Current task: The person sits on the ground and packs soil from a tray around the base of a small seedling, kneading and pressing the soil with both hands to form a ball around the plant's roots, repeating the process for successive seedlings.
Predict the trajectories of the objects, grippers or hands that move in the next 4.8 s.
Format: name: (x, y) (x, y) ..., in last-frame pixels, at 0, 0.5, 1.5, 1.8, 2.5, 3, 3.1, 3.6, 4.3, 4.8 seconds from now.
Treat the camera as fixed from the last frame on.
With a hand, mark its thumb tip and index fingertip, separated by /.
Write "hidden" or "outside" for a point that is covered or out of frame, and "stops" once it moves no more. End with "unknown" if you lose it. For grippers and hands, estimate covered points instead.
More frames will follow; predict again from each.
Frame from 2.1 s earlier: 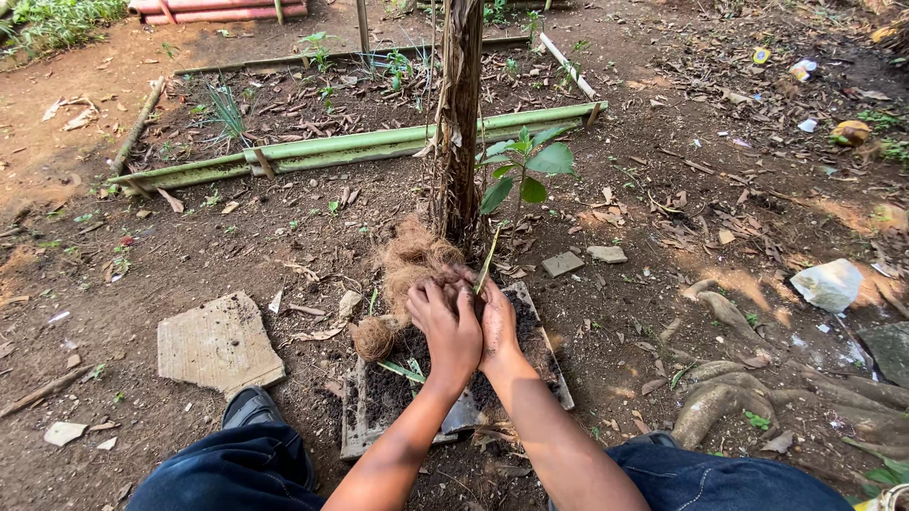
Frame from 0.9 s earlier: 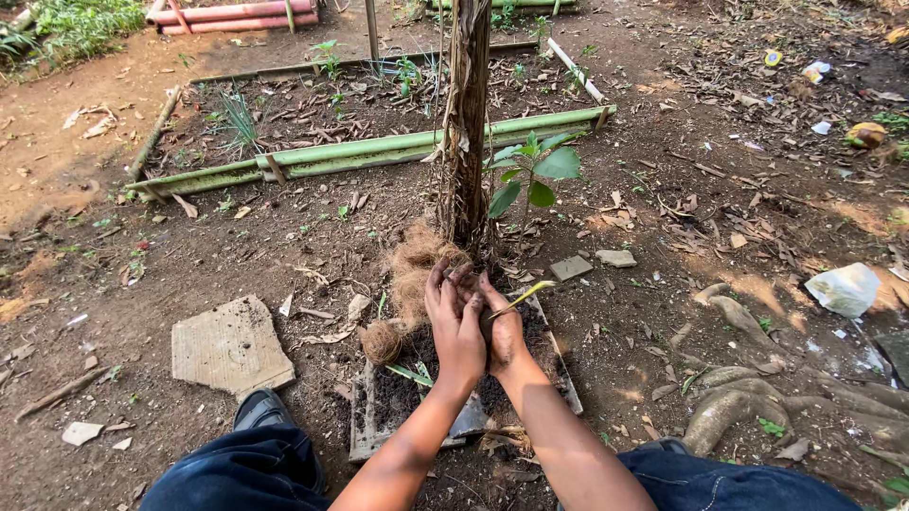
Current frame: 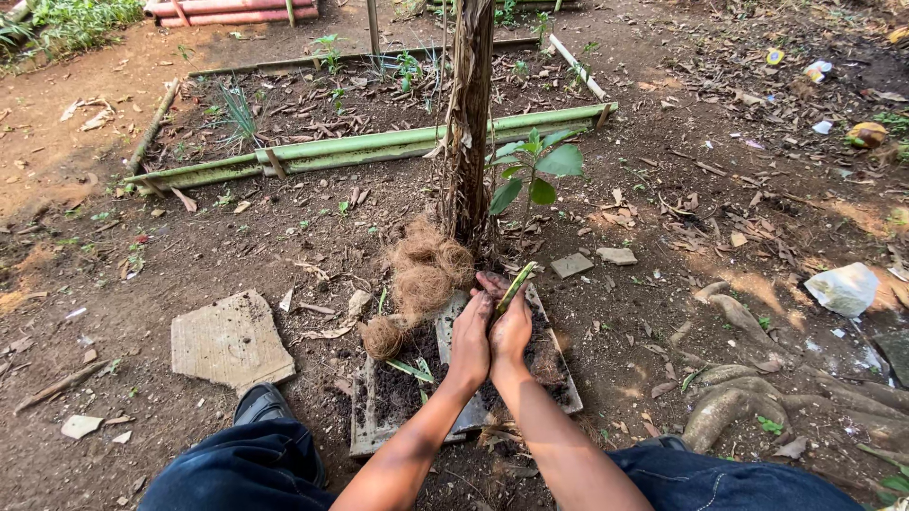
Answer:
seedling with dark soil ball: (494, 315) (499, 307) (487, 294) (467, 304) (463, 318) (487, 300) (492, 297) (477, 308) (494, 305) (465, 301)
left hand: (482, 304)/(497, 297) (504, 310)/(498, 299) (501, 289)/(495, 287) (471, 271)/(486, 276) (463, 296)/(485, 303) (461, 286)/(484, 278) (463, 283)/(493, 274) (457, 288)/(459, 263) (480, 297)/(485, 273) (447, 273)/(460, 267)
right hand: (524, 286)/(492, 277) (525, 286)/(494, 280) (534, 261)/(510, 242) (467, 286)/(472, 244) (460, 297)/(457, 264) (534, 256)/(508, 236) (540, 255)/(515, 240) (512, 260)/(454, 257) (508, 273)/(477, 271) (475, 277)/(470, 244)

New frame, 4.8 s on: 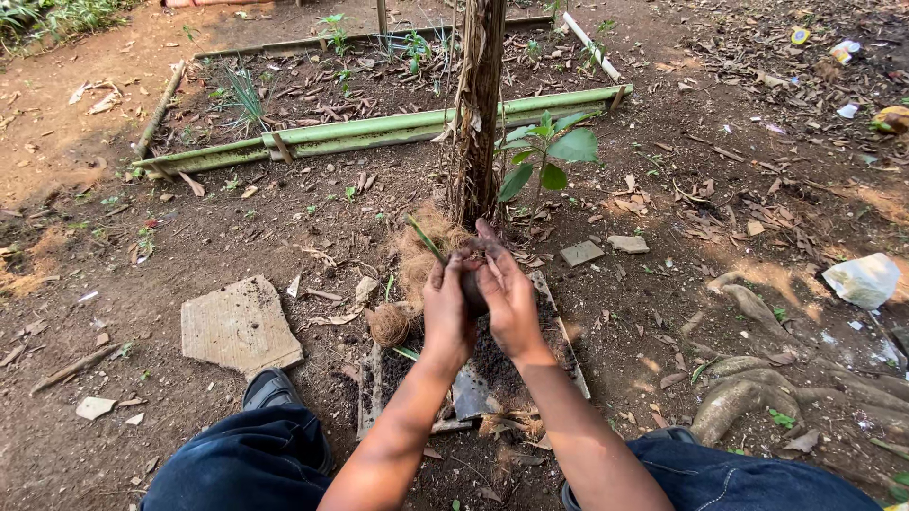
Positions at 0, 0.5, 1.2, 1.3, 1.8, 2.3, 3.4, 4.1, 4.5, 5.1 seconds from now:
seedling with dark soil ball: (473, 290) (476, 305) (495, 293) (488, 294) (482, 301) (487, 300) (495, 298) (488, 302) stops
left hand: (455, 260)/(468, 255) (483, 280)/(501, 292) (464, 267)/(492, 261) (459, 266)/(490, 251) (466, 290)/(477, 268) (467, 288)/(474, 264) (474, 279)/(486, 265) (466, 295)/(463, 256) (465, 296)/(460, 258) (467, 292)/(453, 255)
right hand: (483, 265)/(478, 231) (466, 297)/(457, 257) (533, 260)/(519, 218) (535, 253)/(506, 219) (503, 263)/(467, 265) (506, 267)/(475, 253) (519, 252)/(483, 240) (519, 269)/(476, 253) (513, 272)/(481, 253) (500, 267)/(469, 264)

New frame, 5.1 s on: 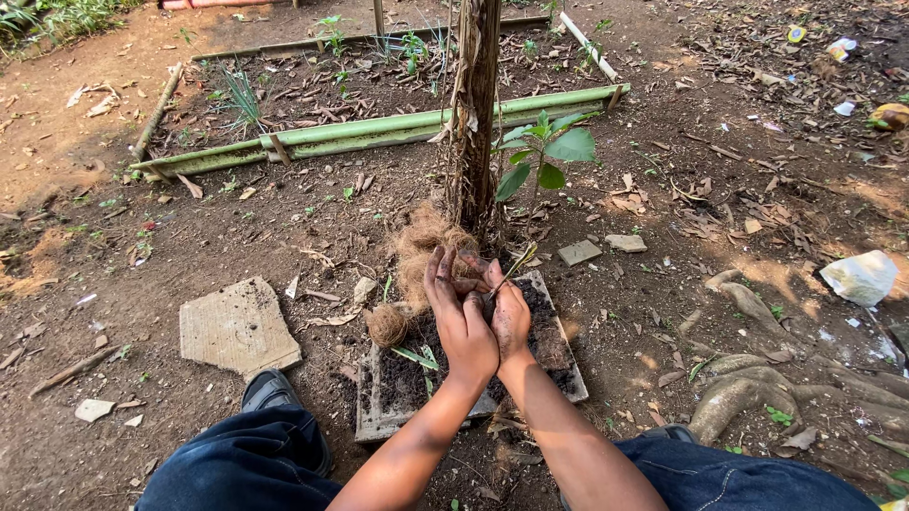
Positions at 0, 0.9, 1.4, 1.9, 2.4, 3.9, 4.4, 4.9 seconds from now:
seedling with dark soil ball: (486, 305) (481, 304) (483, 305) (498, 284) (487, 296) (495, 306) (483, 287) (495, 306)
left hand: (465, 292)/(450, 256) (468, 304)/(479, 288) (470, 303)/(483, 291) (474, 279)/(471, 256) (466, 278)/(476, 268) (486, 280)/(462, 251) (456, 264)/(487, 256) (479, 292)/(481, 278)
right hand: (497, 266)/(467, 264) (480, 282)/(466, 256) (484, 280)/(470, 260) (537, 246)/(505, 237) (519, 258)/(480, 249) (521, 266)/(503, 280) (537, 244)/(505, 238) (511, 277)/(484, 266)

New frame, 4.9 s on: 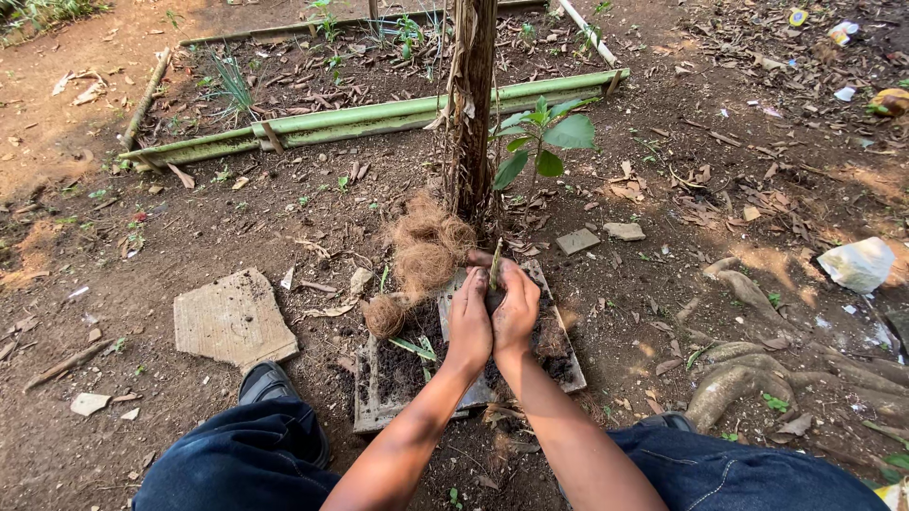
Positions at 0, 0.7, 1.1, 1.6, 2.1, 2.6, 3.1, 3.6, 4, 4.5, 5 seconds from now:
seedling with dark soil ball: (493, 297) (493, 291) (486, 298) (482, 287) (456, 282) (460, 286) (473, 298) (439, 301) (417, 322) (436, 327) (453, 328)
left hand: (477, 282)/(479, 268) (473, 277)/(463, 238) (476, 288)/(481, 250) (473, 271)/(458, 230) (431, 258)/(447, 256) (446, 269)/(466, 279) (466, 282)/(478, 285) (424, 286)/(433, 287) (400, 313)/(413, 313) (419, 312)/(431, 314) (439, 311)/(447, 310)
right hand: (509, 267)/(482, 256) (507, 263)/(473, 264) (492, 257)/(471, 272) (496, 255)/(475, 261) (495, 249)/(471, 245) (488, 259)/(461, 251) (494, 270)/(488, 257) (495, 296)/(500, 294) (472, 341)/(476, 318) (490, 326)/(494, 326) (507, 322)/(505, 318)

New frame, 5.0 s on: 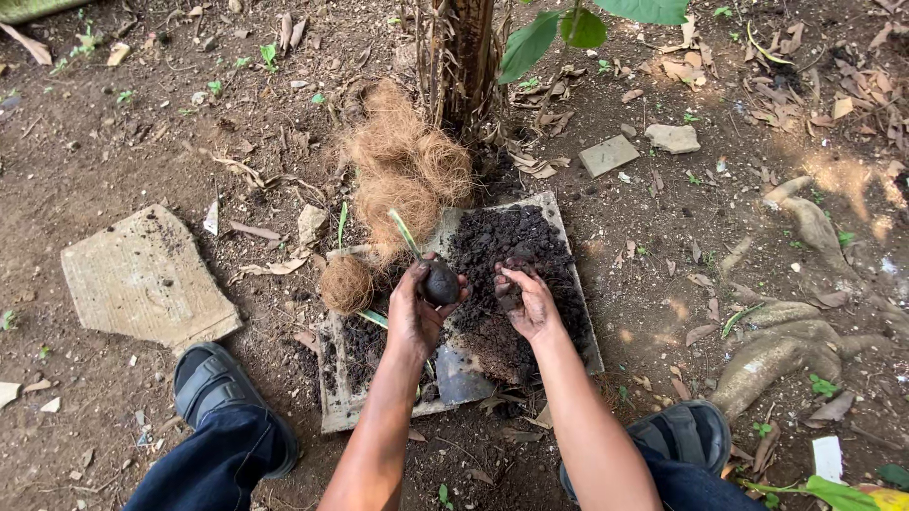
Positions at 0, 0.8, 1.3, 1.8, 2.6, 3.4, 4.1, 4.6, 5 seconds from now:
seedling with dark soil ball: (439, 281) (453, 307) (459, 297) (456, 294) (516, 283) (542, 286) (511, 287) (518, 267) (472, 273)
left hand: (421, 264)/(432, 254) (446, 276)/(460, 268) (438, 269)/(469, 281) (452, 262)/(463, 284) (539, 279)/(525, 256) (554, 293)/(553, 236) (501, 283)/(508, 258) (516, 263)/(499, 228) (450, 234)/(469, 235)
right hand: (506, 264)/(504, 256) (523, 241)/(513, 269) (472, 266)/(466, 255) (472, 295)/(470, 232) (559, 243)/(509, 235) (578, 236)/(535, 221) (532, 244)/(513, 261) (569, 232)/(533, 237) (506, 256)/(486, 241)

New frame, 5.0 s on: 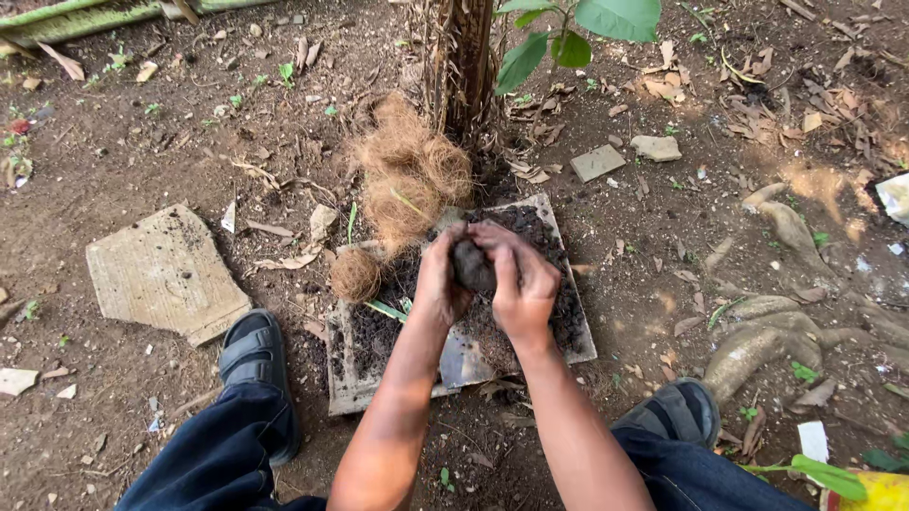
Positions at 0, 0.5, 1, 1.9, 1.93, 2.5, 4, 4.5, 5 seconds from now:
seedling with dark soil ball: (473, 264) (478, 283) (494, 283) (499, 283) (498, 282) (467, 254) (474, 254) (490, 243) (503, 267)
left hand: (452, 230)/(470, 232) (479, 262)/(496, 270) (480, 260)/(503, 275) (484, 267)/(492, 254) (485, 267)/(492, 254) (453, 242)/(460, 235) (455, 253)/(462, 235) (459, 225)/(476, 215) (488, 254)/(511, 256)
right hand: (504, 242)/(486, 232) (478, 260)/(470, 238) (514, 245)/(504, 227) (518, 252)/(479, 256) (518, 252)/(482, 256) (477, 231)/(461, 232) (482, 240)/(470, 231) (546, 215)/(516, 211) (545, 239)/(513, 222)

